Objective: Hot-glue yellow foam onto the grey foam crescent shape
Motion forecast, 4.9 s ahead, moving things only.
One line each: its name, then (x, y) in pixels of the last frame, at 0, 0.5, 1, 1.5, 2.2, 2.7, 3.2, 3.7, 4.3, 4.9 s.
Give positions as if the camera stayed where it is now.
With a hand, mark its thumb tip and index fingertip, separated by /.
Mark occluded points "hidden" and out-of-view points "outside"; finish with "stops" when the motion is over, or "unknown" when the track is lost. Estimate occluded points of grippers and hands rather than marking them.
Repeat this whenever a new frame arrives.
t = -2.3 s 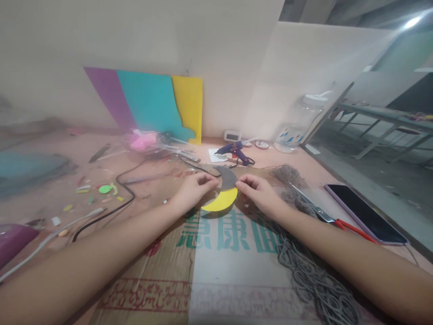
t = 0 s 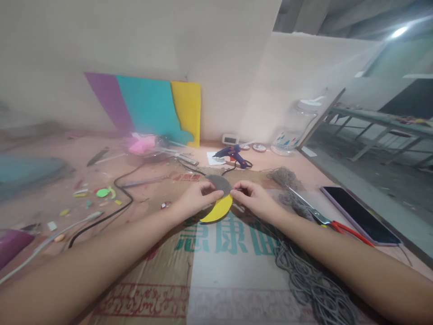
right hand: (229, 192)/(232, 195) (229, 193)/(231, 197) (252, 167)/(248, 159) (228, 191)/(229, 197) (229, 191)/(231, 197) (229, 191)/(229, 193) (231, 189)/(231, 194) (231, 189)/(233, 198) (235, 186)/(230, 180) (231, 188)/(236, 193)

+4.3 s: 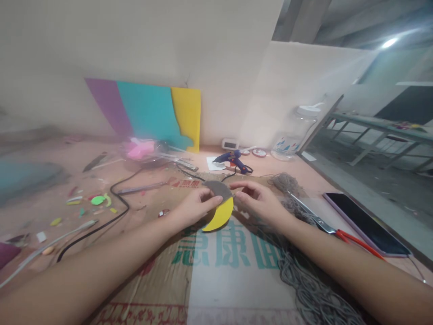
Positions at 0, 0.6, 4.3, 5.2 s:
grey and yellow foam crescent: (223, 205) (226, 203) (218, 183) (217, 182)
blue hot glue gun: (231, 158) (231, 158) (231, 158) (254, 191)
left hand: (224, 198)/(215, 205) (223, 193)/(217, 203) (212, 185)/(213, 187) (211, 181)/(206, 194)
right hand: (236, 193)/(231, 187) (231, 195)/(236, 201) (231, 167)/(231, 164) (247, 199)/(246, 199)

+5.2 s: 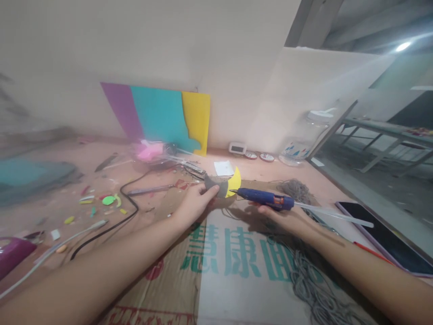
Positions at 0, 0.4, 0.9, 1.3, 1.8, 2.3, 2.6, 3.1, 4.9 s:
grey and yellow foam crescent: (226, 187) (226, 185) (226, 186) (226, 186) (226, 187) (226, 187) (227, 187) (228, 190) (232, 196)

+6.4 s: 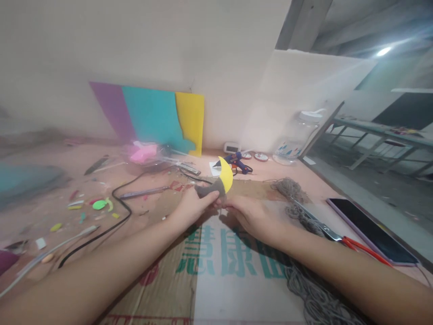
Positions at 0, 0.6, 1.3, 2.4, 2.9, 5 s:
grey and yellow foam crescent: (221, 181) (228, 195) (233, 206) (230, 205) (233, 199) (234, 193)
left hand: (220, 193)/(216, 198) (225, 201)/(223, 199) (225, 208)/(224, 209) (221, 204)/(222, 197) (222, 207)/(226, 188) unknown
right hand: (229, 209)/(221, 208) (242, 193)/(241, 194) (246, 189)/(244, 191) (239, 200)/(238, 205) (241, 195)/(241, 200) (244, 190)/(244, 196)

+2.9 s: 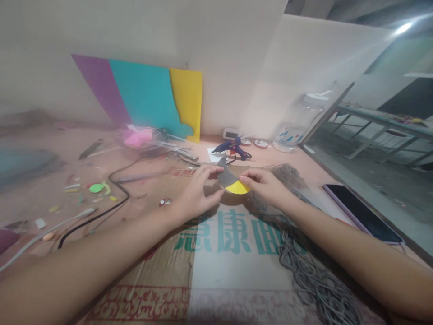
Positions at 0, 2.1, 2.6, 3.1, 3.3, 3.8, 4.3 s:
right hand: (239, 179)/(240, 184) (243, 174)/(242, 180) (244, 173)/(242, 177) (246, 171)/(243, 177) (243, 174)/(241, 180) (241, 177)/(240, 182) (241, 177)/(240, 183)

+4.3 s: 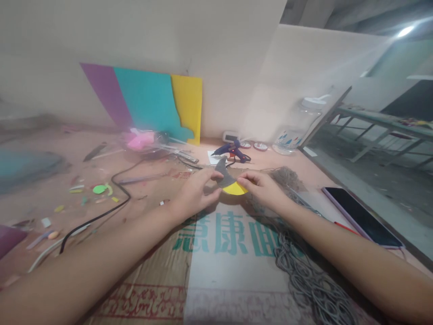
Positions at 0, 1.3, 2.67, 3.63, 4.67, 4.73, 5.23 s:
grey and yellow foam crescent: (229, 182) (224, 187) (222, 188) (223, 176) (220, 184) stops
blue hot glue gun: (231, 149) (231, 149) (231, 149) (238, 147) (252, 189) (252, 190) (250, 193)
left hand: (219, 189)/(222, 179) (221, 180)/(220, 183) (217, 177)/(218, 172) (215, 171)/(210, 175) (211, 173)/(205, 181) stops
right hand: (238, 179)/(238, 185) (234, 184)/(235, 189) (261, 192)/(264, 190) (235, 155)/(235, 156) (244, 196)/(250, 195) (243, 197)/(250, 196) (241, 198)/(252, 199)

